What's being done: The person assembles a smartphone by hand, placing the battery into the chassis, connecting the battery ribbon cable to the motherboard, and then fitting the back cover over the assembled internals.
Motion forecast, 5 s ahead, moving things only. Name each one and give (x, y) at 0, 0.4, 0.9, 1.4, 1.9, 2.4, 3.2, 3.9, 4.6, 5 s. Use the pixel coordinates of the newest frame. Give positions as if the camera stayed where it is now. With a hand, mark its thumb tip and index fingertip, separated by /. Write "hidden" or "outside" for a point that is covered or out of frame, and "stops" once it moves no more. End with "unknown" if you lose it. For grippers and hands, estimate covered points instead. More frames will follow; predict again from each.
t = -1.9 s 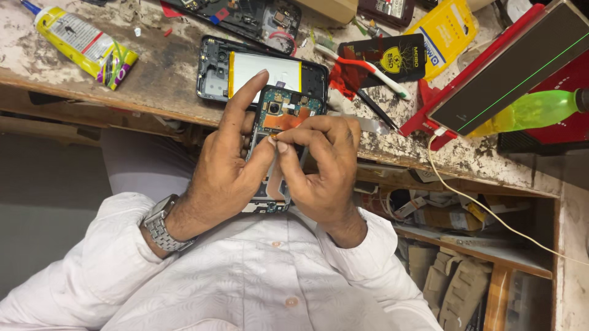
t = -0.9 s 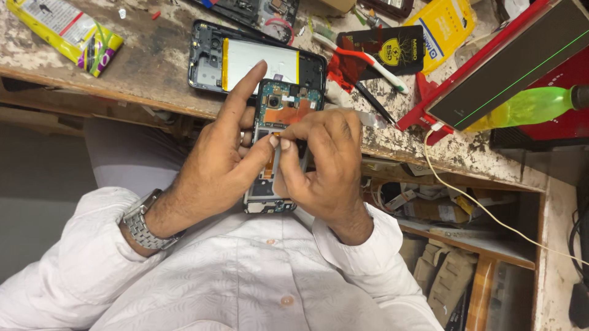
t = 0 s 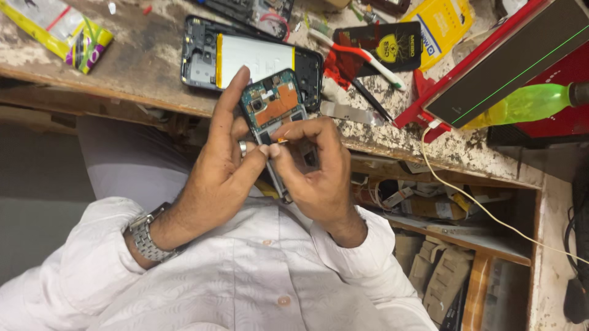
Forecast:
open smartphone chassis with exposed motherboard: (286, 134) (287, 134) (284, 133) (284, 136) (281, 137) (279, 137) (274, 139) (273, 139) (269, 141) (268, 142)
left hand: (260, 153)/(239, 73) (259, 153)/(236, 77) (263, 155)/(266, 96) (263, 157)/(264, 96) (261, 160)/(269, 100) (255, 155)/(262, 94) (270, 154)/(265, 98) (267, 148)/(260, 101) (263, 144)/(257, 100) (264, 143)/(261, 97)
right hand: (280, 145)/(293, 134) (276, 144)/(303, 143) (274, 144)/(279, 126) (271, 147)/(273, 128) (272, 151)/(271, 130) (269, 152)/(270, 127) (272, 161)/(290, 122) (271, 161)/(288, 122) (266, 161)/(281, 121) (266, 162)/(281, 123)

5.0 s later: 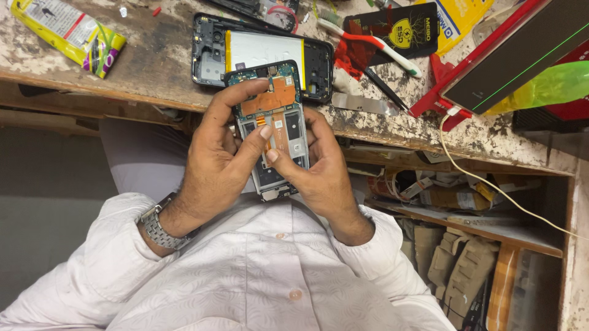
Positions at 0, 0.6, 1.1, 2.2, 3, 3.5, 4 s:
open smartphone chassis with exposed motherboard: (272, 131) (276, 137) (273, 142) (273, 144) (276, 144) (281, 145) (283, 148)
left hand: (268, 132)/(262, 83) (270, 141)/(273, 83) (269, 144)/(276, 87) (262, 140)/(279, 95) (255, 147)/(274, 80) (266, 148)/(282, 85) (273, 152)/(290, 92)
right hand: (271, 152)/(285, 111) (286, 135)/(287, 123) (279, 142)/(275, 127) (280, 144)/(278, 139) (277, 151)/(269, 130) (285, 131)/(318, 89) (286, 133)/(316, 71)

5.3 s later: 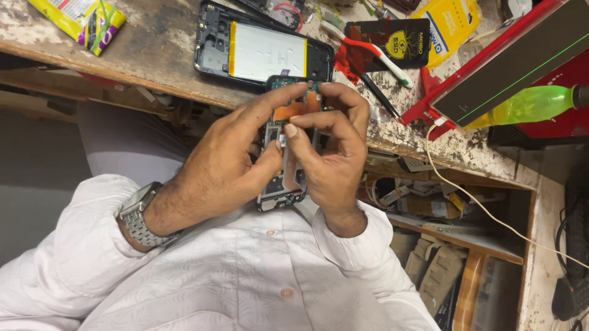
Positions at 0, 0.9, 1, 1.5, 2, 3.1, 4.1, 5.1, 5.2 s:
left hand: (275, 146)/(297, 81) (276, 145)/(298, 82) (276, 146)/(299, 80) (271, 148)/(296, 77) (272, 146)/(295, 78) (274, 144)/(294, 79) (271, 137)/(291, 70) (269, 150)/(301, 90) (267, 148)/(297, 88)
right hand: (288, 128)/(296, 124) (291, 127)/(302, 125) (291, 127)/(299, 124) (290, 137)/(289, 125) (289, 142)/(286, 123) (288, 144)/(286, 124) (285, 145)/(280, 115) (283, 126)/(333, 67) (295, 120)/(338, 63)

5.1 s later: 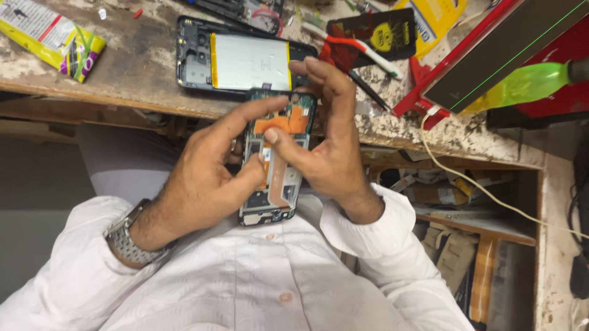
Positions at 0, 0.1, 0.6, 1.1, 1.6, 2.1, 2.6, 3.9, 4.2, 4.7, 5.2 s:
open smartphone chassis with exposed motherboard: (275, 156) (275, 153) (266, 141) (258, 130) (246, 140) (214, 121) (211, 117) (202, 128) (209, 126) (218, 117) (232, 112)
white phone battery with yellow edges: (250, 63) (250, 63) (250, 63) (250, 63) (250, 63) (250, 63) (267, 55) (283, 1) outside (326, 98) (253, 139)
left hand: (255, 159)/(281, 95) (254, 157)/(277, 94) (249, 148)/(262, 81) (240, 139)/(243, 71) (225, 143)/(222, 70) (169, 134)/(155, 56) (173, 129)/(161, 51) (163, 134)/(153, 60) (169, 133)/(158, 59) (192, 138)/(181, 63) (208, 140)/(201, 64)
right hand: (269, 133)/(311, 68) (279, 125)/(317, 64) (291, 143)/(313, 102) (288, 154)/(305, 118) (290, 159)/(290, 140) (271, 139)/(274, 113) (282, 86)/(285, 74) outside outside (339, 89)/(362, 41) (270, 134)/(273, 95)

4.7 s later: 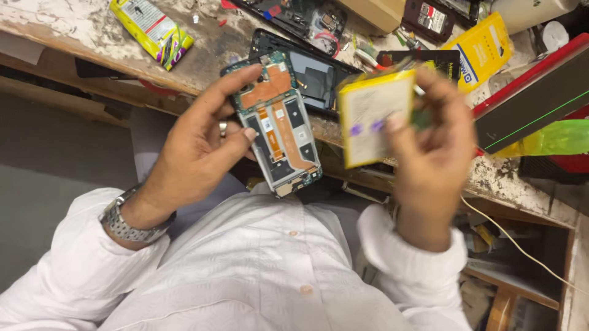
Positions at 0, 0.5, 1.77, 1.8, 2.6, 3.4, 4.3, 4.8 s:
open smartphone chassis with exposed motherboard: (275, 123) (288, 121) (295, 118) (294, 119) (298, 119) (302, 118) (303, 111) (304, 117)
white phone battery with yellow edges: (377, 120) (302, 148) (311, 147) (310, 147) (310, 145) (311, 144) (317, 150) (315, 146)
left hand: (250, 138)/(254, 73) (262, 142)/(270, 76) (270, 142)/(272, 79) (270, 142)/(273, 79) (282, 139)/(275, 76) (282, 136)/(276, 66) (282, 138)/(276, 68) (285, 139)/(281, 68)
right hand: (390, 115)/(417, 75) (317, 145)/(326, 111) (322, 148)/(334, 115) (322, 148)/(334, 115) (332, 145)/(334, 123) (349, 146)/(346, 118) (339, 165)/(347, 158) (342, 153)/(347, 148)

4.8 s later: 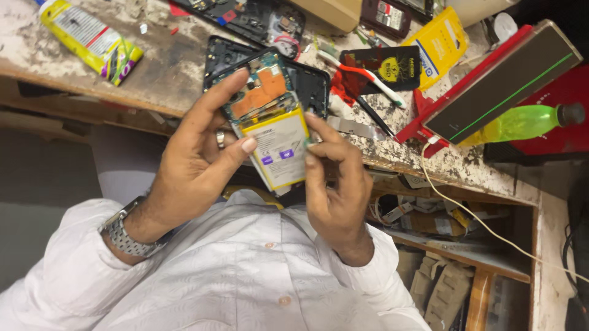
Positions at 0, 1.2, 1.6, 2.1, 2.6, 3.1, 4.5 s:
open smartphone chassis with exposed motherboard: (269, 121) (273, 133) (266, 134) (266, 135) (268, 146) (265, 151) (271, 152)
white phone battery with yellow edges: (279, 150) (279, 159) (272, 159) (267, 158) (265, 167) (261, 173) (265, 171)
left hand: (252, 145)/(240, 73) (256, 147)/(255, 85) (252, 134)/(250, 87) (258, 144)/(244, 93) (263, 156)/(254, 116) (258, 156)/(252, 121) (266, 163)/(259, 122)
right hand: (310, 154)/(315, 149) (292, 116)/(290, 105) (290, 122)/(286, 106) (287, 136)/(288, 121) (297, 132)/(296, 123) (295, 133)/(291, 128) (298, 138)/(299, 116)

